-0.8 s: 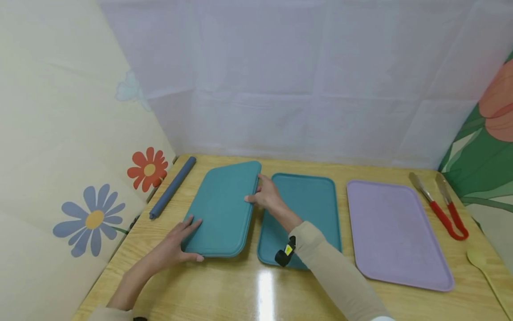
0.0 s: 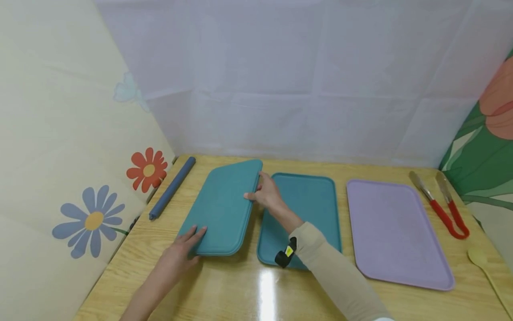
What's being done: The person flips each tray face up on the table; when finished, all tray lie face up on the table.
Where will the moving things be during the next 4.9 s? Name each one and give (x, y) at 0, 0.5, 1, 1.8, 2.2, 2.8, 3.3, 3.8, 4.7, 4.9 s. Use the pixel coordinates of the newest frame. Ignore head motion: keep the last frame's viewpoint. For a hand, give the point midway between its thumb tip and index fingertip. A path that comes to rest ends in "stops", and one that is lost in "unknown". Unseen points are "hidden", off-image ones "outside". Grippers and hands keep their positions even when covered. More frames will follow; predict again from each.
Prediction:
teal plastic tray: (223, 208) (222, 208) (222, 208) (221, 208) (220, 206) (222, 191) (217, 191) (203, 196) (206, 203) (206, 205)
left hand: (187, 241) (195, 242) (205, 244) (218, 241) (214, 239) (194, 228) (183, 219) (164, 214) (142, 214) (143, 213)
right hand: (236, 181) (237, 181) (237, 181) (235, 177) (233, 173) (239, 168) (231, 191) (224, 197) (232, 202) (235, 202)

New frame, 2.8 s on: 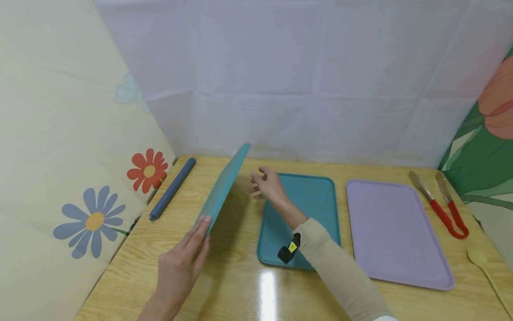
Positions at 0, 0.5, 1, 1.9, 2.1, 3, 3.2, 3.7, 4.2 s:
teal plastic tray: (222, 191) (217, 192) (203, 196) (206, 204) (206, 206) (209, 215) stops
left hand: (194, 228) (183, 219) (164, 214) (143, 215) (143, 213) (160, 195) (161, 198) (161, 206) (165, 207)
right hand: (239, 169) (231, 191) (224, 198) (232, 202) (235, 203) (237, 202) (236, 201) stops

